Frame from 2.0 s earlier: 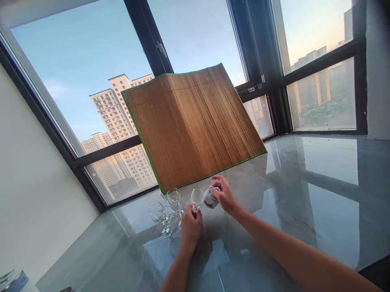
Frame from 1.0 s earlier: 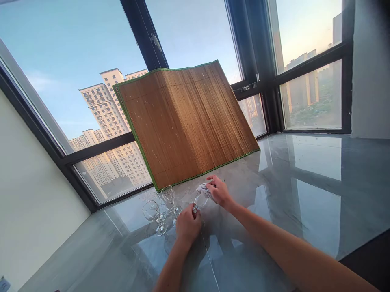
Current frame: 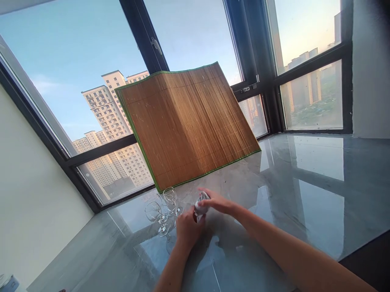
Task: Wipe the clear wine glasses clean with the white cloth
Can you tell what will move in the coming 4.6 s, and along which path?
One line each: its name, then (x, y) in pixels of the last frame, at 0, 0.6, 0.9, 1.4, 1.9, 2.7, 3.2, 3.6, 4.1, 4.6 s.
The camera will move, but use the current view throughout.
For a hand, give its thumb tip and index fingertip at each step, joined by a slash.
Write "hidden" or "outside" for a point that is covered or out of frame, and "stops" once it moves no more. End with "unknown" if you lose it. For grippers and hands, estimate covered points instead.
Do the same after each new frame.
white cloth: (202, 204) (203, 202) (205, 199) (210, 190) (203, 186) (206, 189) (201, 193) (207, 186) (205, 185) (208, 194)
clear wine glass: (199, 208) (201, 206) (201, 203) (203, 202) (200, 200) (195, 200) (193, 199) (193, 199) (197, 200) (199, 201)
left hand: (201, 214)/(198, 216) (204, 212)/(200, 216) (205, 210)/(201, 213) (207, 209)/(204, 205) (204, 207)/(200, 202) (201, 205)/(197, 204) (198, 205)/(197, 200) (193, 209)/(190, 202) (195, 210)/(194, 199) (195, 211)/(196, 200)
right hand: (200, 201)/(197, 187) (201, 187)/(198, 188) (203, 186)/(200, 183) (215, 175)/(212, 175) (207, 184)/(209, 178) (209, 183)/(208, 177) (203, 188)/(202, 184) (206, 191)/(207, 175) (207, 190)/(205, 177) (208, 189)/(200, 180)

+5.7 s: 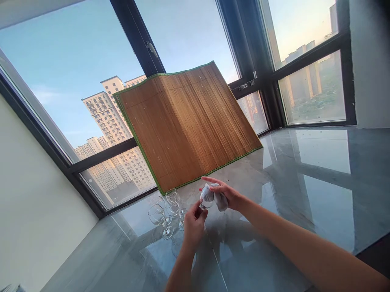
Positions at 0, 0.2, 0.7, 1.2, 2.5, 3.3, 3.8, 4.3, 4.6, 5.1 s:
white cloth: (214, 196) (213, 195) (217, 182) (208, 206) (214, 206) (214, 218) (213, 211) (215, 198) (217, 196) (223, 198)
clear wine glass: (205, 201) (206, 201) (196, 196) (194, 195) (190, 204) (197, 202) (200, 195) (211, 184) (215, 180) (219, 178)
left hand: (207, 209)/(206, 200) (209, 208)/(206, 199) (200, 203)/(200, 195) (202, 206)/(193, 196) (204, 206)/(204, 208) (206, 214)/(207, 212) (201, 211)/(200, 212) (177, 205)/(164, 201) (177, 204)/(159, 204) (179, 204)/(162, 203)
right hand: (211, 187)/(203, 178) (212, 184)/(204, 178) (217, 175)/(214, 174) (202, 206)/(199, 196) (208, 203)/(206, 197) (207, 212)/(197, 207) (205, 203)/(202, 201) (210, 191)/(210, 192) (213, 188)/(217, 184) (219, 189)/(221, 187)

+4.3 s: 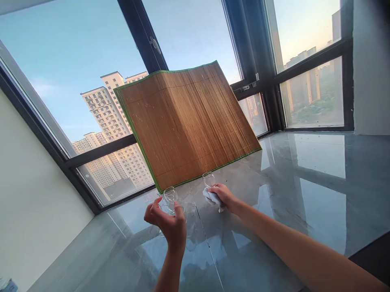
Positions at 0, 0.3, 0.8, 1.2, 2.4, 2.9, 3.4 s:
white cloth: (213, 197) (215, 195) (221, 198) (223, 199) hidden hidden (223, 205)
clear wine glass: (210, 182) (214, 180) (218, 177) stops
clear wine glass: hidden hidden hidden hidden (164, 207) (176, 204) (184, 204)
left hand: (175, 203)/(162, 198) (175, 202)/(157, 201) (177, 202)/(159, 201) (176, 203)/(160, 201) (181, 205)/(167, 206) (183, 206)/(173, 208) (193, 207)/(184, 204)
right hand: (208, 190)/(208, 191) (211, 187)/(215, 183) (217, 189)/(219, 187) (221, 190)/(222, 190) unknown

